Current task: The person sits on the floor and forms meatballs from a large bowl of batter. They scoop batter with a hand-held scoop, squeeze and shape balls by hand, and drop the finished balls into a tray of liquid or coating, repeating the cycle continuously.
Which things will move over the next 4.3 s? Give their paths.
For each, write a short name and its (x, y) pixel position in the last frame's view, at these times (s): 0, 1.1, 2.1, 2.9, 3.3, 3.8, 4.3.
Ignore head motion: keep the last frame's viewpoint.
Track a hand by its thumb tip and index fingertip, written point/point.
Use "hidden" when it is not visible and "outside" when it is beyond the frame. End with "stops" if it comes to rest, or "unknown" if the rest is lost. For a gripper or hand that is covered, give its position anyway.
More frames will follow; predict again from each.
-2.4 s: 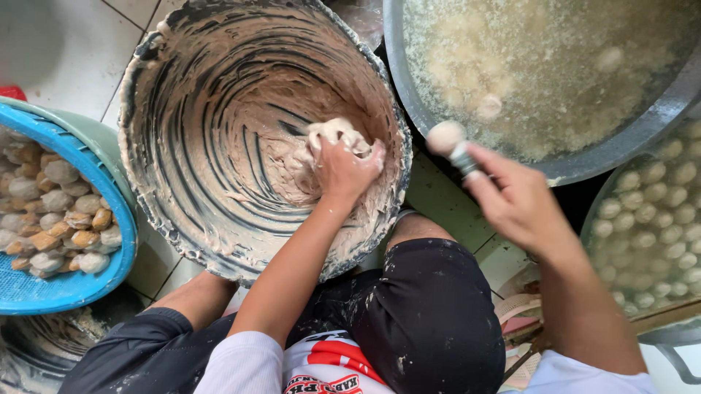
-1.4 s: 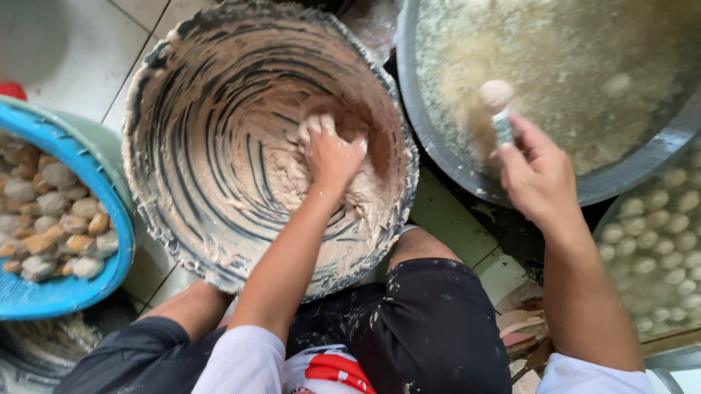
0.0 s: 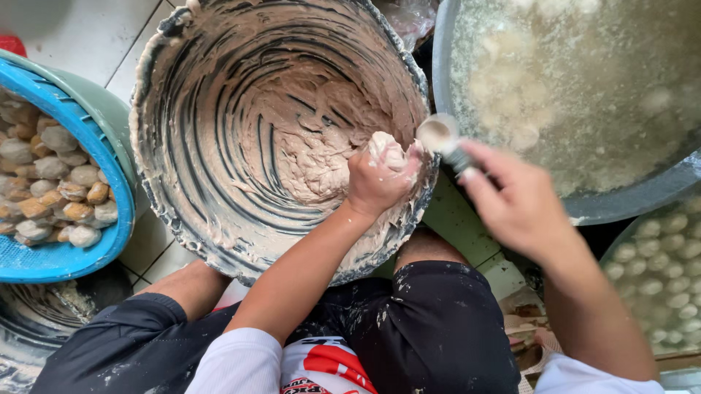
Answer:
small metal scoop with wrapped handle: (449, 148) (453, 138) (438, 154) (607, 102) (465, 168) (446, 166) (546, 135)
pale pink meatball batter: (323, 153) (326, 150) (324, 147) (342, 150) (319, 156) (317, 151) (325, 152)
left hand: (414, 154)/(398, 155) (418, 150)/(401, 150) (421, 153)/(405, 148) (349, 46)/(315, 30) (417, 153)/(403, 154) (398, 150)/(382, 140) (409, 159)/(395, 161)
right hand: (477, 170)/(470, 136) (478, 154)/(479, 135) (460, 178)/(458, 146) (592, 136)/(609, 113) (489, 190)/(484, 173) (470, 194)/(461, 166) (539, 174)/(543, 146)

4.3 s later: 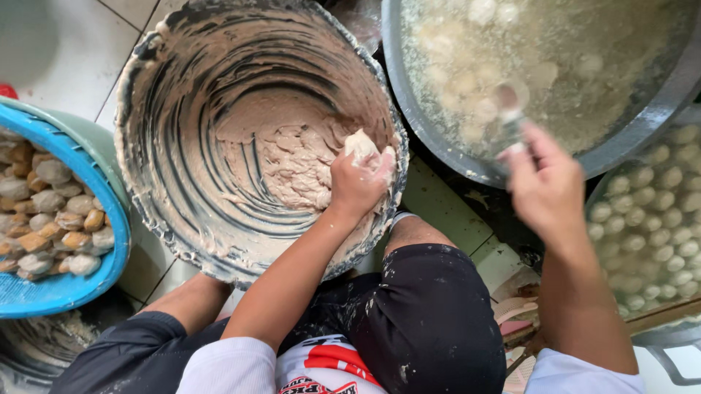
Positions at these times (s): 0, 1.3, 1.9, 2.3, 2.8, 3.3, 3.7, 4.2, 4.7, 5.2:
small metal scoop with wrapped handle: (512, 116) (412, 178) (514, 133) (417, 169) (497, 112) (513, 102) (410, 165) (525, 137) (413, 167) (538, 110)
left hand: (388, 156)/(375, 160) (404, 172)/(389, 167) (379, 141)/(370, 149) (403, 167)/(388, 162) (348, 146)/(321, 155) (390, 130)/(376, 144) (404, 154)/(389, 146) (381, 145)/(366, 162) (405, 157)/(394, 154) (366, 120)/(341, 112)
right hand: (510, 153)/(510, 127) (432, 204)/(427, 174) (520, 160)/(533, 133) (436, 196)/(432, 166) (498, 142)/(507, 113) (510, 135)/(511, 118) (430, 185)/(417, 162) (524, 162)/(532, 135) (429, 189)/(418, 166) (540, 138)/(556, 113)

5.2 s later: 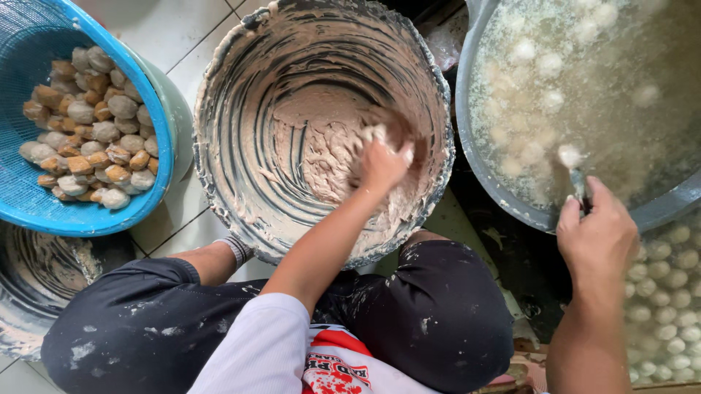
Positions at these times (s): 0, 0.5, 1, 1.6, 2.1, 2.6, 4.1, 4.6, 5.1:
small metal scoop with wrapped handle: (575, 173) (452, 189) (535, 177) (449, 191) (519, 183) (463, 190) (447, 189) (528, 168) (444, 178)
left hand: (410, 142)/(388, 129) (440, 184)/(427, 178) (361, 139)/(346, 137) (438, 186)/(427, 176) (414, 165)/(397, 172) (440, 181)/(426, 178) (442, 179)/(432, 171) (421, 155)/(412, 169) (438, 171)/(428, 165)
right hand: (571, 198)/(591, 179) (471, 217)/(466, 192) (535, 204)/(542, 182) (466, 221)/(462, 196) (518, 210)/(519, 188) (483, 220)/(479, 193) (463, 208)/(455, 189) (531, 188)/(540, 162) (458, 201)/(449, 179)

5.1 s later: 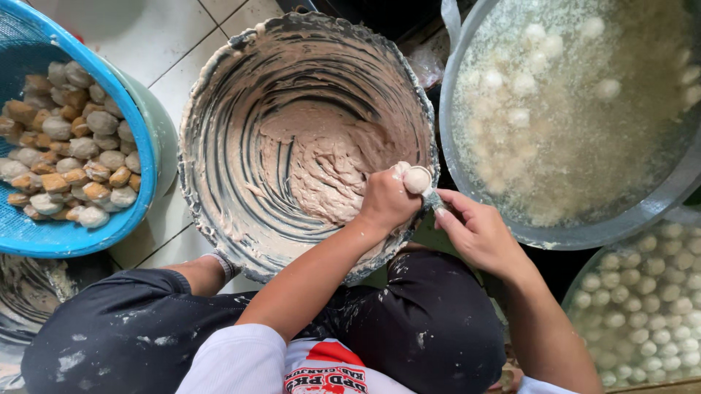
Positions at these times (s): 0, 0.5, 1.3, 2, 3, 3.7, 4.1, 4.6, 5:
small metal scoop with wrapped handle: (427, 192) (529, 122) (448, 177) (423, 190) (436, 180) (513, 159) (427, 191) (555, 141) (516, 154)
left hand: (421, 184)/(412, 178) (406, 158)/(386, 144) (404, 175)/(393, 175) (420, 187)/(409, 179) (424, 181)/(411, 175) (408, 175)/(399, 184) (418, 188)/(414, 180) (358, 145)/(341, 134) (413, 166)/(399, 171)
right hand: (441, 213)/(431, 192) (530, 146)/(542, 124) (460, 201)/(455, 178) (438, 215)/(436, 188) (456, 202)/(456, 180) (509, 186)/(518, 163) (440, 218)/(439, 191) (548, 171)/(563, 149) (515, 184)/(514, 168)

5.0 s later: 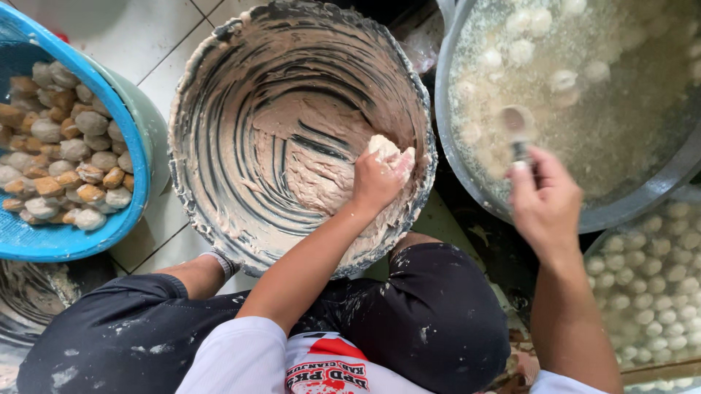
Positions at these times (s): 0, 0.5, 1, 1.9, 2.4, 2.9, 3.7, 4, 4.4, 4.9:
small metal scoop with wrapped handle: (517, 137) (422, 181) (572, 127) (508, 135) (443, 174) (479, 144) (431, 180) (505, 154) (583, 153) (426, 192)
left hand: (411, 154)/(397, 160) (406, 173)/(397, 173) (401, 166)/(395, 169) (397, 154)/(372, 142) (424, 173)/(411, 168) (397, 173)/(382, 165) (426, 170)/(418, 162) (385, 118)/(375, 94) (400, 157)/(390, 172) (419, 185)/(407, 178)
right hand: (516, 168)/(515, 151) (442, 201)/(431, 181) (562, 152)/(578, 131) (508, 167)/(506, 142) (466, 202)/(461, 174) (482, 175)/(482, 147) (446, 199)/(440, 182) (509, 183)/(509, 162) (565, 186)/(574, 173) (443, 214)/(437, 189)

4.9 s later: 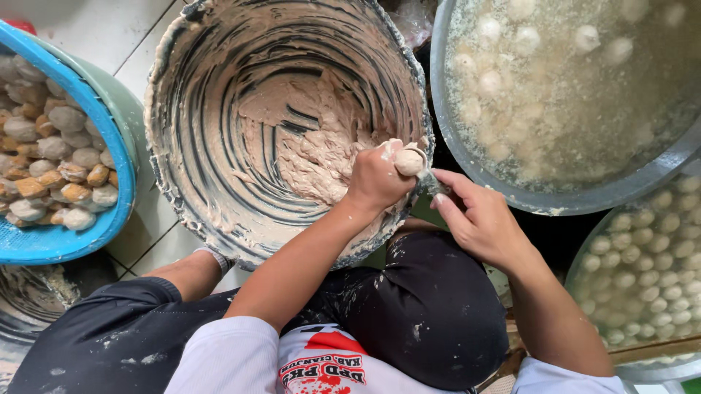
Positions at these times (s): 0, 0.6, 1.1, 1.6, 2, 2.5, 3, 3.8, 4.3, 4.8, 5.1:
small metal scoop with wrapped handle: (423, 174) (544, 106) (450, 153) (484, 145) (594, 120) (435, 163) (541, 139) (431, 172) (504, 151) (551, 135) (428, 171)
pale pink meatball batter: (323, 153) (325, 151) (320, 151) (334, 142) (326, 144) (322, 145) (323, 146) (329, 138) (340, 135) (330, 143) (330, 142)
left hand: (416, 166)/(403, 160) (383, 147)/(367, 141) (423, 151)/(406, 152) (361, 117)/(353, 103) (396, 134)/(383, 135) (421, 158)/(405, 152) (305, 145)/(299, 136) (417, 171)/(401, 162) (356, 116)/(339, 96) (408, 146)/(395, 155) (421, 163)/(407, 160)
right hand: (441, 197)/(434, 171) (535, 140)/(553, 115) (475, 175)/(468, 155) (494, 170)/(489, 145) (577, 150)/(593, 130) (454, 188)/(449, 163) (538, 171)/(547, 146) (455, 198)/(449, 176) (512, 180)/(506, 161) (543, 167)/(547, 157) (448, 194)/(448, 173)

